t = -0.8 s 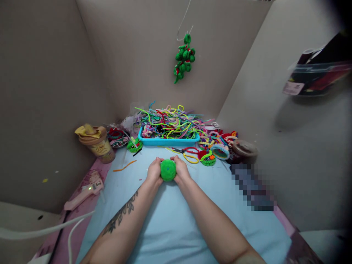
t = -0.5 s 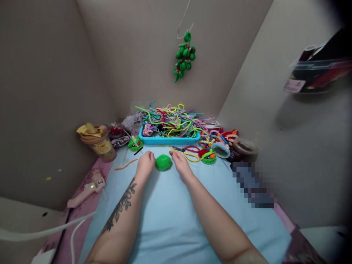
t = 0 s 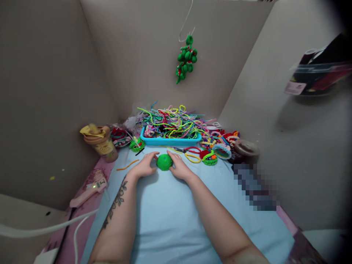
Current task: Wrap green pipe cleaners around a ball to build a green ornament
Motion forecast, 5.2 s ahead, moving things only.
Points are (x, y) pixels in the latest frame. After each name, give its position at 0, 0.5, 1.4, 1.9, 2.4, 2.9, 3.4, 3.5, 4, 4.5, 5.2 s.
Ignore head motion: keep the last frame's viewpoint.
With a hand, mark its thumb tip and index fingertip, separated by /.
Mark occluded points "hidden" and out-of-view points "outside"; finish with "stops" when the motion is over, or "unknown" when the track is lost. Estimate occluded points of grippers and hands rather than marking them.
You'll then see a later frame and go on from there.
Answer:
left hand: (155, 170)/(160, 154) (162, 173)/(163, 155) (151, 149)/(155, 145) (150, 149)/(148, 142) (163, 156)/(156, 142) (155, 165)/(158, 157) (157, 169)/(158, 156) (157, 169)/(158, 155) (156, 168)/(158, 156) (156, 167)/(158, 157) (155, 164)/(160, 158)
right hand: (171, 168)/(167, 151) (167, 172)/(165, 154) (171, 174)/(166, 154) (171, 175)/(166, 154) (170, 175)/(165, 155) (165, 174)/(165, 154) (165, 174)/(165, 154) (164, 175)/(165, 152) (161, 175)/(160, 154) (162, 174)/(163, 152) (161, 177)/(158, 158)

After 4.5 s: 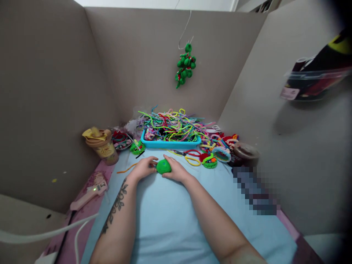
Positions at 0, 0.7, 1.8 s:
left hand: (156, 170)/(158, 160) (155, 167)/(160, 161) (157, 156)/(159, 153)
right hand: (162, 177)/(162, 155) (161, 180)/(158, 161) (160, 126)/(158, 126)

